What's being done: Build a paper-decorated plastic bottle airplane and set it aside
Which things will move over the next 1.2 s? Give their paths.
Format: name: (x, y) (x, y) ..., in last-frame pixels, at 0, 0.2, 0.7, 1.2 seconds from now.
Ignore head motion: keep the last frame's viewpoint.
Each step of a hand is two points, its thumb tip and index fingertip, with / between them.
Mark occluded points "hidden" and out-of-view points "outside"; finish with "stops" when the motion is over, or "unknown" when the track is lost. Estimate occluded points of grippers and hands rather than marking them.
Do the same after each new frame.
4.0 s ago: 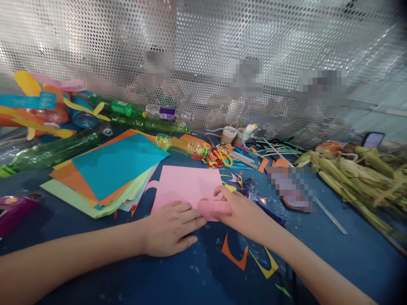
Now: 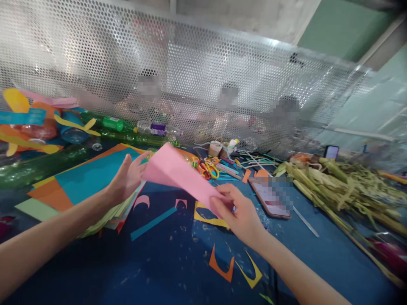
pink paper sheet: (181, 174) (194, 168) (190, 182) (191, 188)
left hand: (130, 152)/(152, 152) (148, 160)/(163, 160) (171, 177)/(166, 167) (175, 183)/(175, 176)
right hand: (213, 199)/(213, 197) (221, 183)/(222, 183) (216, 189)/(221, 189) (221, 181)/(227, 187)

